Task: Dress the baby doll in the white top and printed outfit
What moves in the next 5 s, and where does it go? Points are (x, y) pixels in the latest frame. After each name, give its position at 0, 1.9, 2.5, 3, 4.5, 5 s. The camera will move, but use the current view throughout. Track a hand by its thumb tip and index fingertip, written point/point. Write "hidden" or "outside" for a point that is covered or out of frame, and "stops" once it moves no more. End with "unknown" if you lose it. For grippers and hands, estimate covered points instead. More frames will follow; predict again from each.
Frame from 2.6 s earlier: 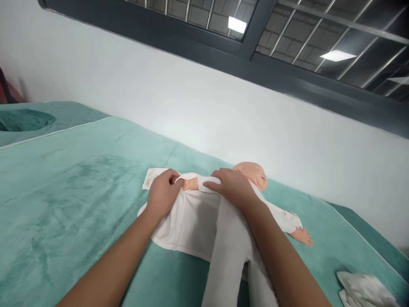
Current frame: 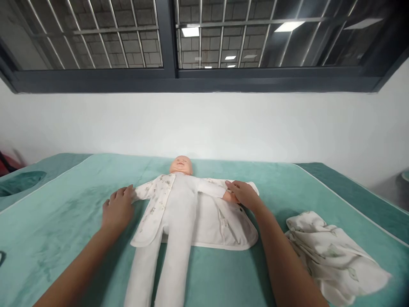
baby doll: (179, 209) (166, 220) stops
white long-sleeved baby top: (201, 213) (188, 193) (185, 192) (182, 207) (173, 199) (177, 202)
left hand: (129, 201)/(133, 187) (189, 174)/(191, 174) (179, 172)/(186, 170) (173, 171)/(178, 166) (149, 190)/(145, 204) (134, 201)/(135, 197)
right hand: (226, 182)/(228, 193) (183, 217)/(174, 193) (180, 219)/(181, 215) (193, 198)/(194, 209) (184, 211)/(196, 223) (196, 198)/(195, 200)

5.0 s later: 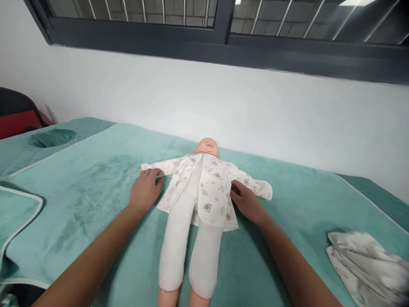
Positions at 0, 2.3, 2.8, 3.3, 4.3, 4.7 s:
printed baby pants: (367, 269) (224, 249) (202, 252) (217, 257) (252, 282) (242, 285)

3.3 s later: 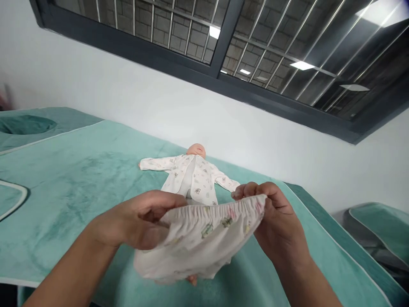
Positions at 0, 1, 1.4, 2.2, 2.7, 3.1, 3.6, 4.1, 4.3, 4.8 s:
baby doll: (188, 188) (188, 188) (188, 188) (188, 188) (188, 188) (188, 188) (192, 188) (195, 188) (196, 188) (190, 186)
printed baby pants: (201, 239) (227, 251) (219, 256) (201, 279) (186, 282) (188, 281) (196, 267) (190, 266) (189, 251) (188, 239)
right hand: (258, 199)/(253, 202) (251, 206)/(230, 212) (237, 207)/(220, 217) (227, 267)/(209, 279) unknown

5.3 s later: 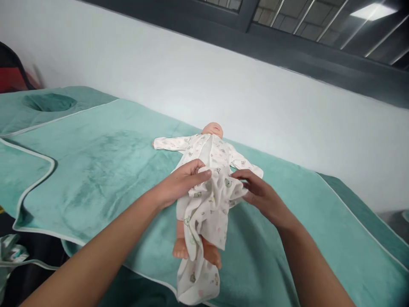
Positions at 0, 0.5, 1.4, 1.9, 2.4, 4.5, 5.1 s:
white long-sleeved baby top: (211, 153) (211, 153) (211, 153) (211, 153) (211, 153) (231, 165) (235, 155)
printed baby pants: (206, 217) (198, 215) (189, 211) (178, 242) (180, 241) (188, 211) (185, 216)
left hand: (215, 172)/(207, 179) (204, 186)/(206, 182) (189, 176)/(192, 177) (164, 245)/(157, 237) (171, 236)/(168, 232) (157, 152)/(155, 149) (180, 182)/(179, 181)
right hand: (232, 193)/(227, 181) (211, 172)/(202, 168) (194, 191)/(189, 191) (194, 205)/(190, 211) (196, 208)/(188, 210) (266, 183)/(266, 183) (214, 201)/(214, 204)

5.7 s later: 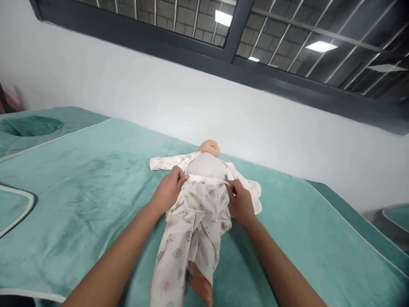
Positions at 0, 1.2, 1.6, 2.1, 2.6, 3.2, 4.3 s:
printed baby pants: (194, 226) (198, 222) (198, 222) (198, 223) (196, 220) (199, 212) (201, 208)
right hand: (227, 184)/(229, 191) (224, 191)/(227, 188) (224, 190)/(227, 186) (225, 186)/(224, 177) (224, 181)/(222, 175) (225, 171)/(219, 169) (218, 159)/(217, 160)

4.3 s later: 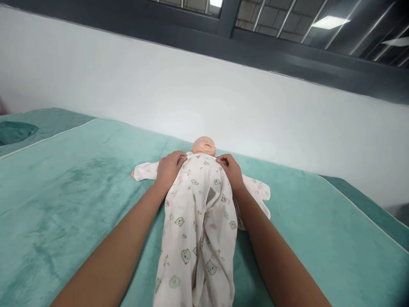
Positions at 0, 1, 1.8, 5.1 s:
white long-sleeved baby top: (248, 188) (177, 168) (166, 178) (242, 195)
left hand: (185, 158)/(187, 158) (164, 182)/(167, 179) (136, 183)/(141, 170) outside
right hand: (218, 160)/(218, 161) (226, 177)/(225, 173) (226, 176)/(225, 173) outside

